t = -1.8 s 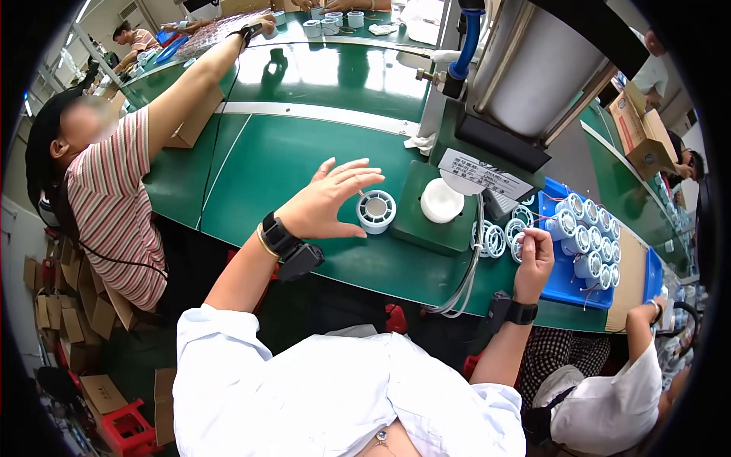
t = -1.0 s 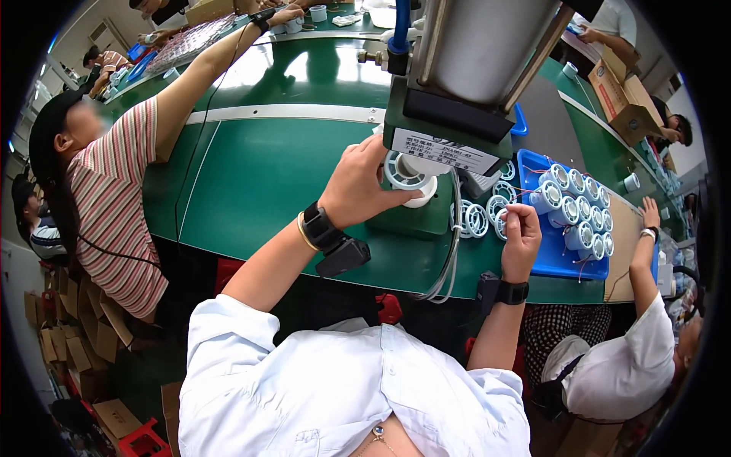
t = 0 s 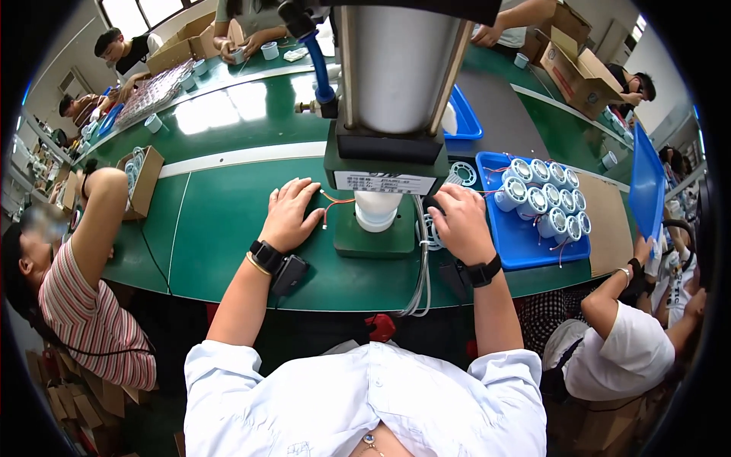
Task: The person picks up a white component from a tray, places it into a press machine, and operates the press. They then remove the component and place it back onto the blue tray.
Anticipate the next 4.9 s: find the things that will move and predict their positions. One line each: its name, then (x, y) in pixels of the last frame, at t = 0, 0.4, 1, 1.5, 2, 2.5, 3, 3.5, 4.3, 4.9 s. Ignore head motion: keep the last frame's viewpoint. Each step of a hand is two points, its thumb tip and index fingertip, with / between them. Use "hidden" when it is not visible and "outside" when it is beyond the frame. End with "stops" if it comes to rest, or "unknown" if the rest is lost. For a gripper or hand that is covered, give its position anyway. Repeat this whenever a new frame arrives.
pale blue cylindrical component: (377, 206) (395, 179) (533, 232) (539, 236) (539, 236) (539, 236) hidden hidden hidden hidden
blue plastic tray: (646, 183) (646, 183) (646, 183) (453, 98) (421, 90) (442, 75) (560, 218) (531, 213) stops
right hand: (430, 211)/(430, 194) (391, 201)/(408, 165) (531, 236)/(553, 219) (455, 147)/(460, 132) (467, 120)/(473, 121) (490, 97)/(489, 103) (572, 287)/(571, 281) (513, 285)/(506, 286) (496, 267)/(500, 253) (477, 202)/(470, 206)

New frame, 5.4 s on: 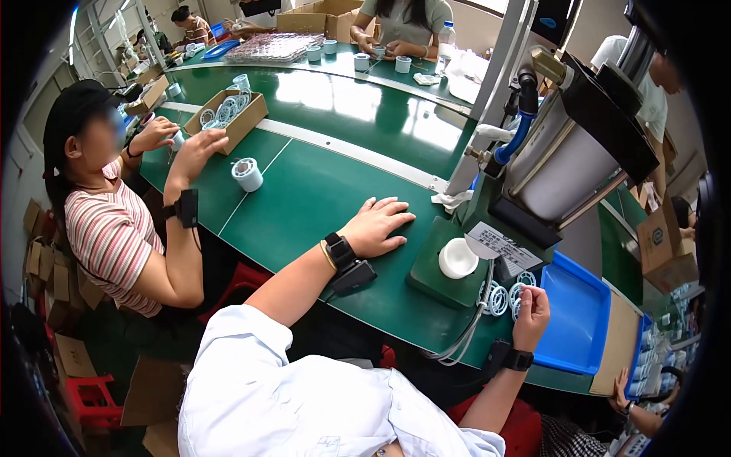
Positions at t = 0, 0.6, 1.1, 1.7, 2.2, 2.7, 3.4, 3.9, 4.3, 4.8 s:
pale blue cylindrical component: (247, 174) (303, 205) (394, 238) (404, 226) (463, 250) (456, 254) (488, 259) (594, 305) (599, 308) (599, 308)
pale blue spoked ring cap: hidden hidden hidden hidden hidden hidden hidden hidden (263, 164) (312, 184)
left hand: (401, 239)/(411, 216) (303, 226)/(305, 191) (381, 250)/(385, 219) (406, 251)/(414, 217) (462, 270)/(460, 243) (404, 228)/(404, 205) (396, 238)/(404, 214) (391, 235)/(400, 213) (401, 238)/(405, 218) (278, 192)/(276, 164)
right hand: (527, 290)/(523, 290) (539, 293)/(533, 291) (535, 322)/(527, 319) (519, 320)/(511, 318) (518, 305)/(513, 300) (499, 282)/(505, 265) (489, 257)/(505, 238) (590, 301)/(607, 302) (521, 309)/(517, 306) (528, 309)/(524, 308)

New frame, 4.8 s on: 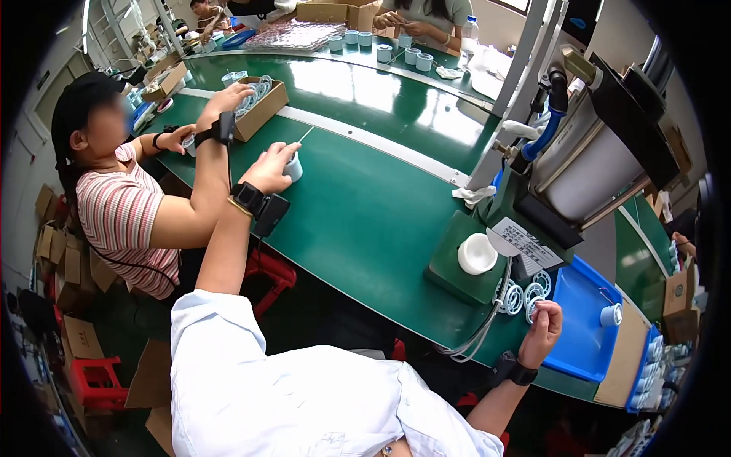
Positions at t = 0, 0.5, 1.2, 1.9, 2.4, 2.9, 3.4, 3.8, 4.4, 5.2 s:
pale blue cylindrical component: (291, 167) (395, 202) (482, 244) (479, 250) (476, 299) (446, 311) stops
pale blue spoked ring cap: (334, 169) (394, 198) (484, 240) (484, 243) (477, 298) (448, 310) (477, 308) (451, 312) stops
left hand: (298, 177)/(298, 149) (399, 221)/(398, 188) (474, 266)/(475, 231) (419, 233)/(424, 201) (428, 276)/(442, 240) (434, 327)/(454, 291) (434, 333)/(453, 298) (439, 331)/(455, 293) (436, 327)/(454, 295) (431, 328)/(454, 291)
right hand: (543, 309)/(539, 307) (542, 305)/(539, 302) (530, 283)/(532, 270) (507, 269)/(515, 249) (459, 315)/(493, 275) (435, 332)/(462, 288) (451, 322)/(477, 283) (432, 325)/(462, 290) (442, 332)/(464, 291) (438, 335)/(465, 291)

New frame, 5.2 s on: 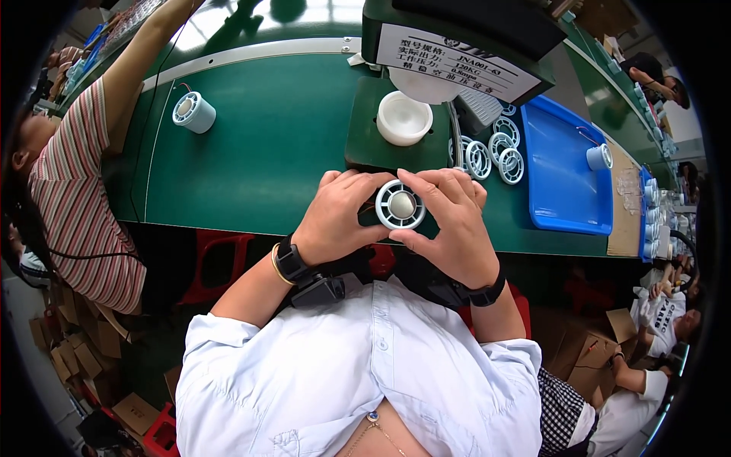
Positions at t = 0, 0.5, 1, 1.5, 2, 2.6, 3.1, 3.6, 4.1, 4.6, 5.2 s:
pale blue cylindrical component: (400, 206) (387, 121) (408, 108) (418, 117) (434, 110) (477, 173) (473, 184) (512, 165) (588, 156) (593, 148) (593, 148)
pale blue spoked ring cap: (400, 205) (389, 119) (412, 96) hidden hidden (483, 164) (467, 177) (510, 156) (592, 154) (599, 146) (599, 146)
pale blue cylindrical component: (193, 112) (193, 112) (193, 112) (228, 99) (300, 114) (312, 118) (312, 120) (310, 123) (311, 124) (406, 97) (416, 110)
left hand: (385, 231)/(393, 178) (384, 163)/(379, 106) (405, 132)/(404, 89) (236, 95)/(233, 79) (306, 133)/(294, 90) (324, 140)/(306, 102) (320, 143)/(306, 105) (316, 143)/(306, 107) (319, 149)/(308, 110) (422, 125)/(406, 74) (382, 107)/(371, 72)
right hand: (394, 240)/(404, 174) (476, 209)/(500, 157) (483, 136)/(489, 112) (481, 132)/(479, 113) (435, 100)/(436, 82) (463, 195)/(485, 137) (460, 198)/(474, 154) (494, 181)/(518, 142) (580, 155)/(601, 141) (486, 148)/(497, 121) (480, 129)/(482, 110)

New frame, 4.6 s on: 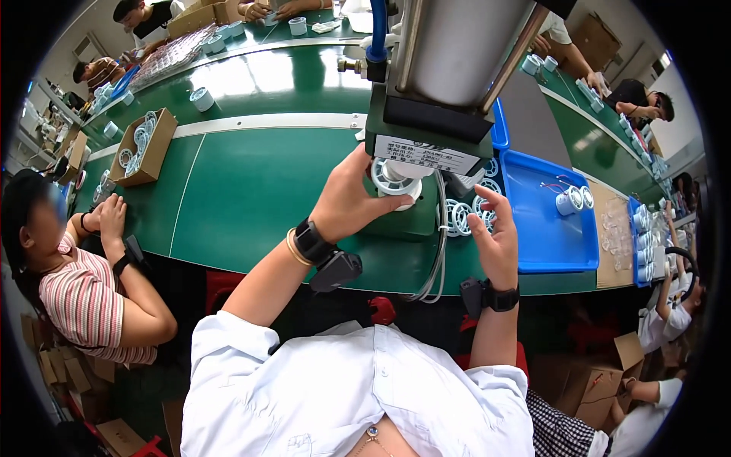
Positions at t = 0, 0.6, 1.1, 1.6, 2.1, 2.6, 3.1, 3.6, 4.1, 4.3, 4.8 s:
pale blue cylindrical component: (393, 178) (403, 186) (407, 185) (553, 196) (555, 191) stops
pale blue cylindrical component: hidden hidden hidden hidden hidden hidden (176, 182) (195, 184) (324, 215) (330, 219) (402, 176)
left hand: (408, 203)/(393, 154) (372, 186)/(362, 151) (330, 185)/(329, 160) (324, 188)/(324, 160) (332, 188)/(330, 162) (332, 189)/(330, 162) (322, 188)/(320, 166) (203, 196)/(193, 165) (327, 243)/(319, 201) (333, 237)/(327, 198) (404, 198)/(396, 155)
right hand: (468, 217)/(477, 189) (463, 197)/(465, 178) (411, 197)/(421, 174) (545, 210)/(562, 186) (548, 192)/(559, 176) (481, 209)/(478, 208) (491, 208)/(489, 207) stops

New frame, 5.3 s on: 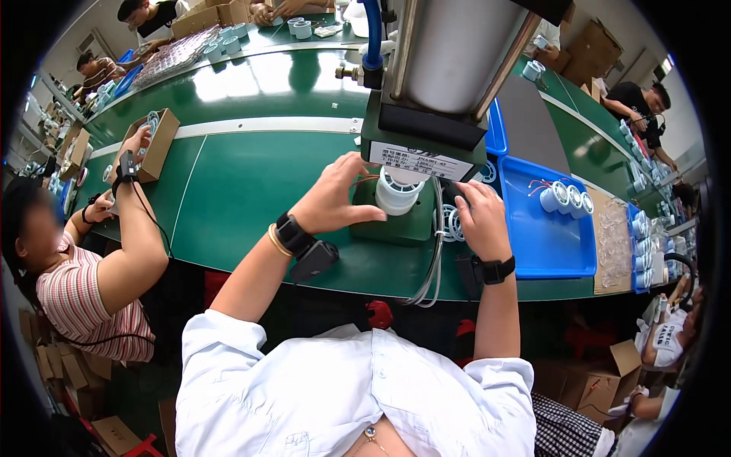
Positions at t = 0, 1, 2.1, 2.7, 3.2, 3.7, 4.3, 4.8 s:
pale blue cylindrical component: (399, 190) (506, 172) (540, 191) stops
pale blue cylindrical component: hidden hidden hidden hidden (144, 196) (181, 196) (236, 198) (383, 181)
left hand: (379, 212)/(375, 164) (323, 194)/(324, 164) (333, 196)/(331, 165) unknown
right hand: (459, 200)/(459, 184) (497, 181)/(515, 161) (487, 204)/(483, 203) (486, 204)/(482, 204) (488, 204)/(484, 203) (492, 209)/(488, 207) (484, 206)/(480, 204) unknown

